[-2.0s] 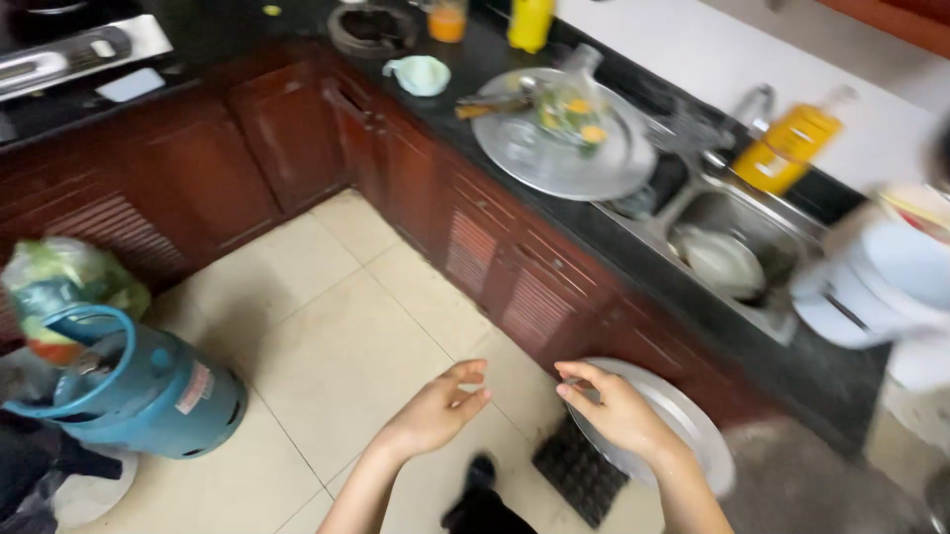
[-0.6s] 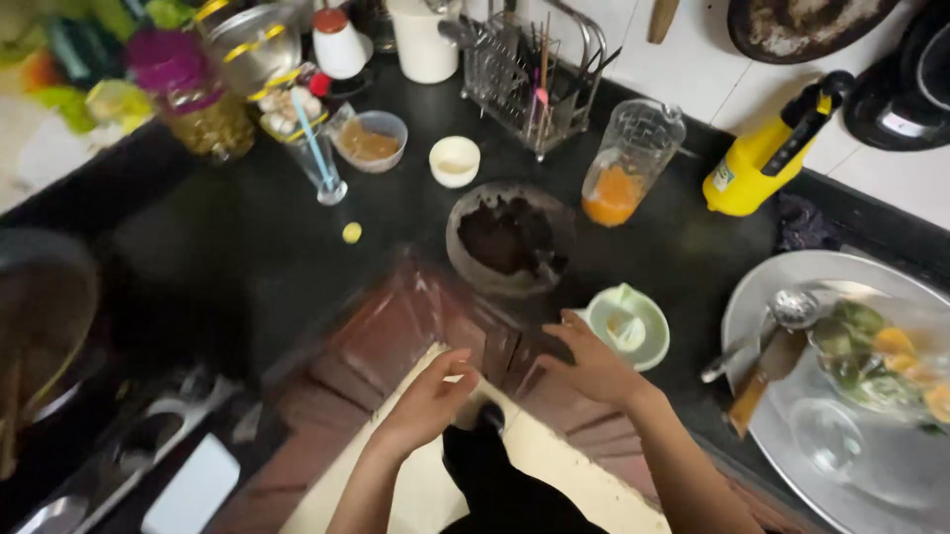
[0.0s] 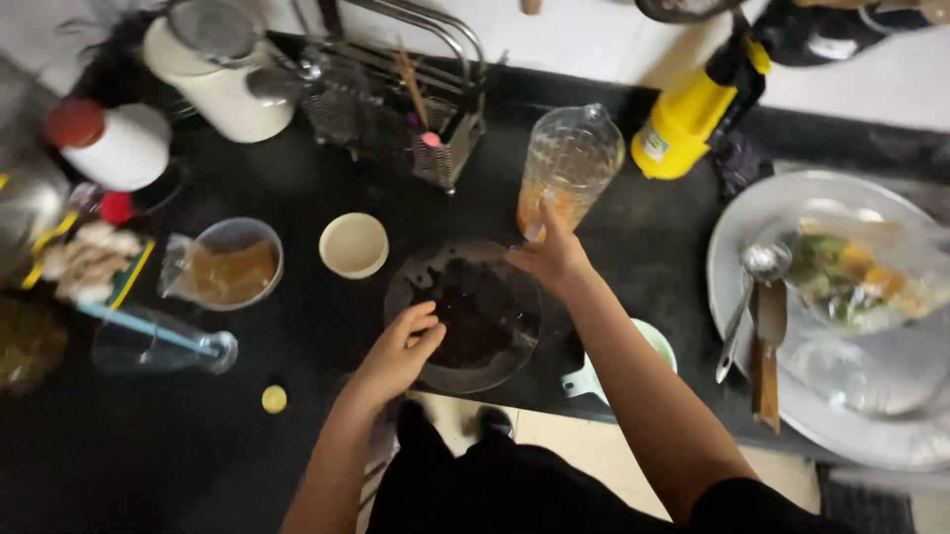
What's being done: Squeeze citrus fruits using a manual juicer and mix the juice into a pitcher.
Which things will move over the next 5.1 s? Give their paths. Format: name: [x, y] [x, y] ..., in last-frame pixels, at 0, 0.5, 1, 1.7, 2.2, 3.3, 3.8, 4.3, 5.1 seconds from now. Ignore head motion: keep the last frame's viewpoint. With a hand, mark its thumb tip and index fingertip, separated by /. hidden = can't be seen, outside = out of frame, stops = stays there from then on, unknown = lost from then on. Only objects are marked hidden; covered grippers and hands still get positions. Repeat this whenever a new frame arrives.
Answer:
clear plastic pitcher: [567, 171] [542, 201] [542, 253] [581, 277] [534, 289] [508, 275] [519, 281] [500, 283] [462, 274]
round dark cutting board: [463, 314] [457, 317] [454, 325] [486, 267] [532, 202] stops
slotted metal spoon: [747, 304] [747, 304] [747, 304] [747, 304] [747, 304] [721, 300] [779, 252] [665, 250] [478, 279]
left hand: [445, 332]/[433, 310] [404, 333]/[379, 321] [409, 370]/[412, 369] [453, 317]/[451, 320] [461, 278]/[453, 261] [476, 283]/[469, 266] [479, 297]/[484, 268] [464, 304]/[466, 272] [455, 296]/[453, 258]
right hand: [528, 217]/[551, 217] [592, 243]/[583, 261] [611, 292]/[602, 316] [646, 318]/[628, 337] [582, 333]/[563, 347] [713, 351]/[710, 367] [842, 333]/[828, 329] [843, 302]/[820, 281] [484, 258]/[509, 262]

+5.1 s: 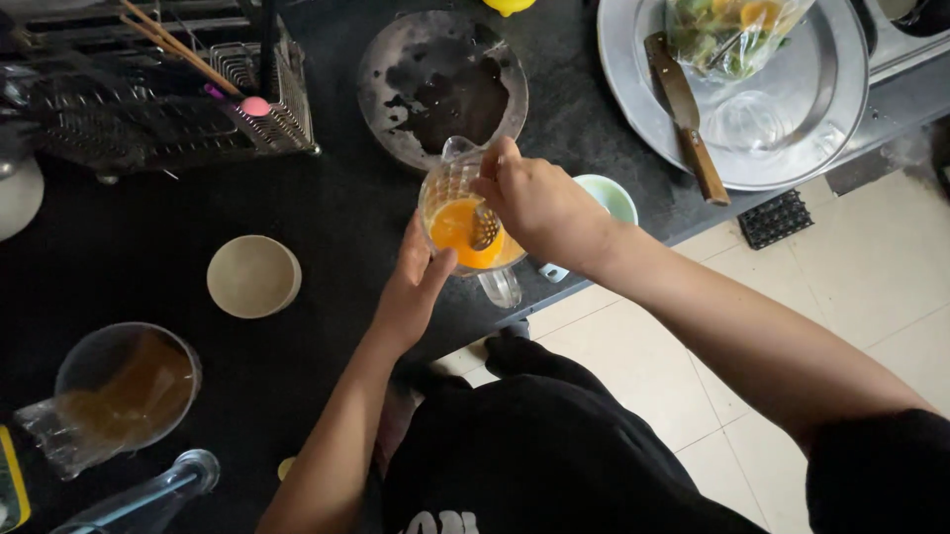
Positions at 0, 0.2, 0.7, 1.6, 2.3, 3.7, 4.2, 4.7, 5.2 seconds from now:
clear plastic pitcher: [468, 217] [473, 211] [475, 213] [476, 216] [482, 222] [488, 211] [484, 177] stops
slotted metal spoon: [487, 212] [488, 207] [478, 205] [504, 193] [561, 164] [621, 158] [590, 188] [817, 111] [832, 70]
clear plastic bag of citrus peels: [730, 30] [730, 30] [730, 30] [730, 30] [730, 30] [730, 30] [730, 30] [730, 30] outside
left hand: [463, 243]/[423, 200] [466, 246]/[428, 200] [465, 249]/[433, 202] [435, 268]/[418, 223] [438, 270]/[424, 224] [449, 251]/[432, 209] [458, 230]/[419, 214] [623, 199]/[606, 151] outside
right hand: [473, 184]/[501, 174] [483, 179]/[502, 169] [495, 172]/[496, 163] [556, 133]/[550, 136] [632, 116]/[628, 110] [765, 112]/[736, 101] [753, 218]/[722, 192] [883, 161]/[879, 140] [873, 123]/[850, 102]

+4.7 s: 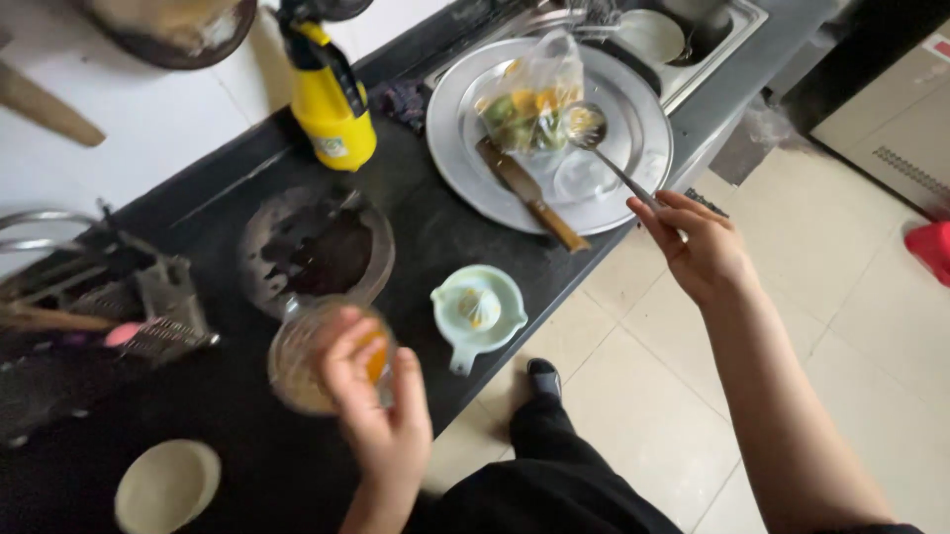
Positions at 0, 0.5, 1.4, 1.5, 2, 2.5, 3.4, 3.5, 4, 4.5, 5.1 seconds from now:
clear plastic pitcher: [324, 356] [324, 356] [324, 356] [324, 356] [324, 356] [324, 356] [337, 376] [338, 384] [295, 427] [292, 432] [288, 438]
slotted metal spoon: [619, 172] [639, 119] [559, 97] [560, 102] [567, 112] [544, 151] [360, 338] [353, 352] [315, 425] [327, 410] [330, 413]
clear plastic bag of citrus peels: [528, 107] [552, 88] [515, 97] [516, 97] [514, 94] [554, 104] stops
left hand: [411, 348]/[371, 322] [532, 92]/[513, 43] [526, 172]/[525, 161] [527, 172]/[526, 157] [529, 172]/[528, 151] [515, 220]/[499, 182] [379, 428]/[400, 429] [380, 435]/[384, 417] [372, 467]/[339, 454] [363, 470]/[314, 434] [361, 476]/[310, 436]
right hand: [663, 210]/[660, 190] [666, 168]/[653, 149] [594, 140]/[579, 121] [590, 145]/[576, 120] [596, 146]/[584, 133] [596, 182]/[575, 171] [468, 304]/[445, 321] [450, 306]/[438, 332] [376, 444]/[336, 440] [348, 405]/[336, 393] [346, 375]/[351, 387]

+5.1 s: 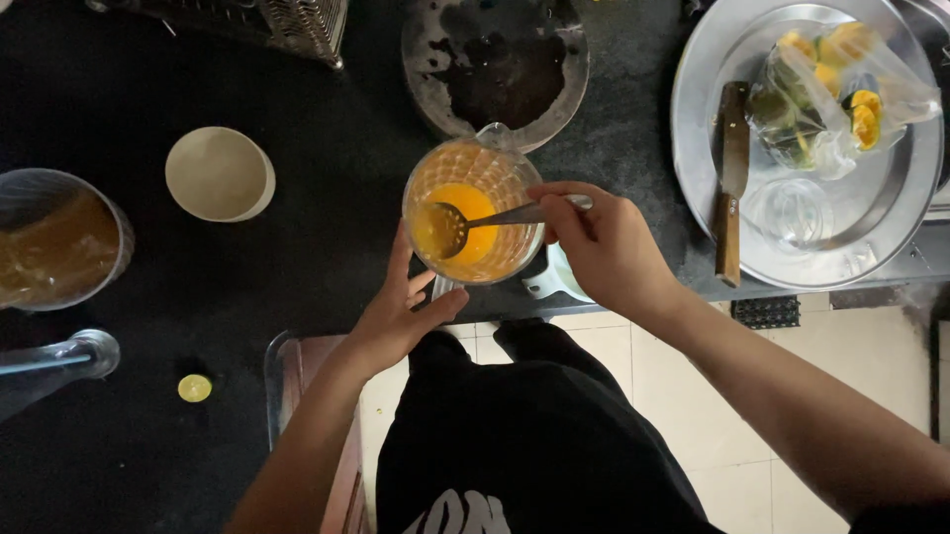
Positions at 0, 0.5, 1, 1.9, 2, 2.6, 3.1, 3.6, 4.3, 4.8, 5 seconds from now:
slotted metal spoon: [497, 218] [522, 208] [529, 195] [517, 216] [525, 213] [552, 196] [539, 188] [550, 182] [617, 169] [552, 212] [552, 206]
right hand: [552, 196]/[533, 210] [601, 181]/[567, 190] [590, 199]/[571, 183] [586, 202]/[566, 199] [594, 191]/[574, 196] [639, 177]/[611, 173] [607, 196]/[589, 176] [628, 188]/[610, 169] [727, 156]/[707, 149] [615, 179]/[597, 193] [630, 177]/[609, 186]

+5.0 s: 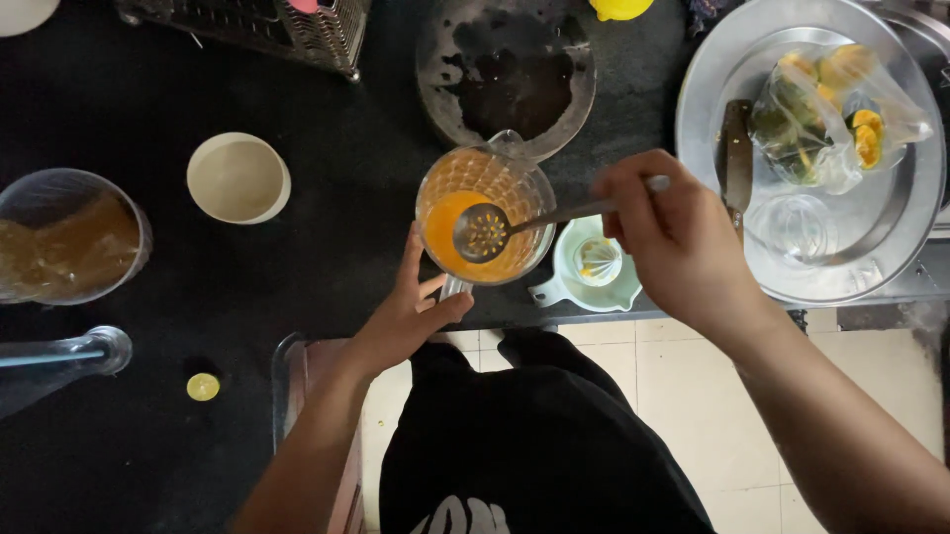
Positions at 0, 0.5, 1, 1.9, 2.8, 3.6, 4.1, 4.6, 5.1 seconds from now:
slotted metal spoon: [549, 217] [520, 223] [504, 210] [517, 201] [527, 211] [545, 212] [547, 219] [613, 187] [805, 165]
left hand: [460, 297]/[415, 229] [461, 294]/[414, 224] [475, 293]/[417, 226] [476, 293]/[417, 225] [480, 294]/[419, 222] [467, 289]/[405, 224] [410, 244]/[359, 185] [418, 252]/[370, 195] [395, 233]/[346, 172]
right hand: [623, 186]/[603, 196] [575, 176]/[567, 193] [557, 157]/[552, 174] [584, 167]/[569, 183] [614, 179]/[585, 189] [662, 165]/[635, 179] [687, 183]/[662, 195] [787, 172]/[759, 180] outside/[930, 217]

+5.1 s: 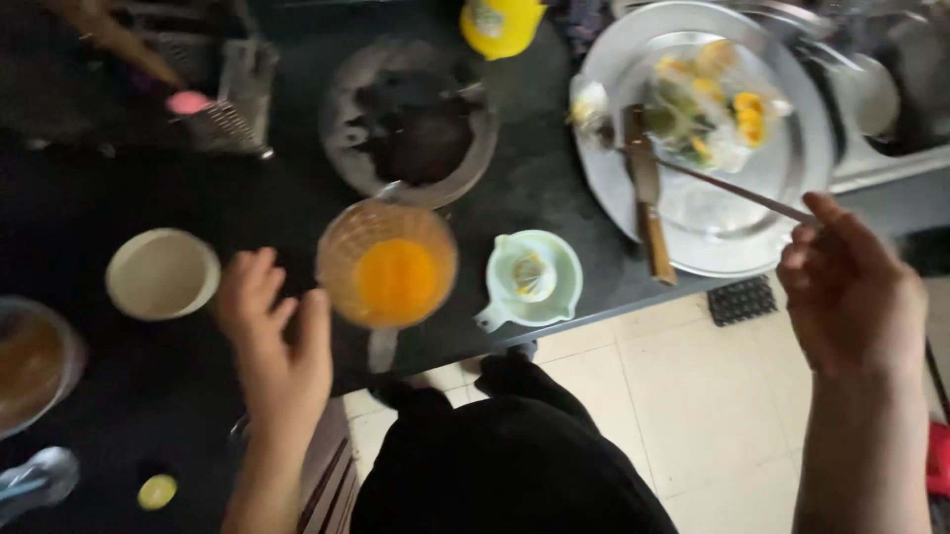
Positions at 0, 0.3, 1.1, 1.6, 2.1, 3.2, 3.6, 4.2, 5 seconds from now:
clear plastic pitcher: [386, 267] [386, 267] [354, 259] [377, 248] [406, 247] [418, 251] stops
slotted metal spoon: [698, 175] [782, 164] [704, 159] [706, 134] [504, 204] [422, 246] [423, 248] [406, 253] [413, 257]
left hand: [327, 305]/[267, 259] [305, 278]/[237, 236] [305, 291]/[263, 288] [344, 289]/[298, 264] [388, 315]/[388, 316] [399, 319]/[380, 309] stops
right hand: [840, 218]/[813, 204] [798, 223]/[779, 217] [700, 198]/[711, 173] [716, 205]/[705, 194] [658, 226]/[613, 206] [453, 264]/[446, 252] [439, 248]/[439, 242] [436, 251]/[435, 246] [452, 232]/[448, 234]

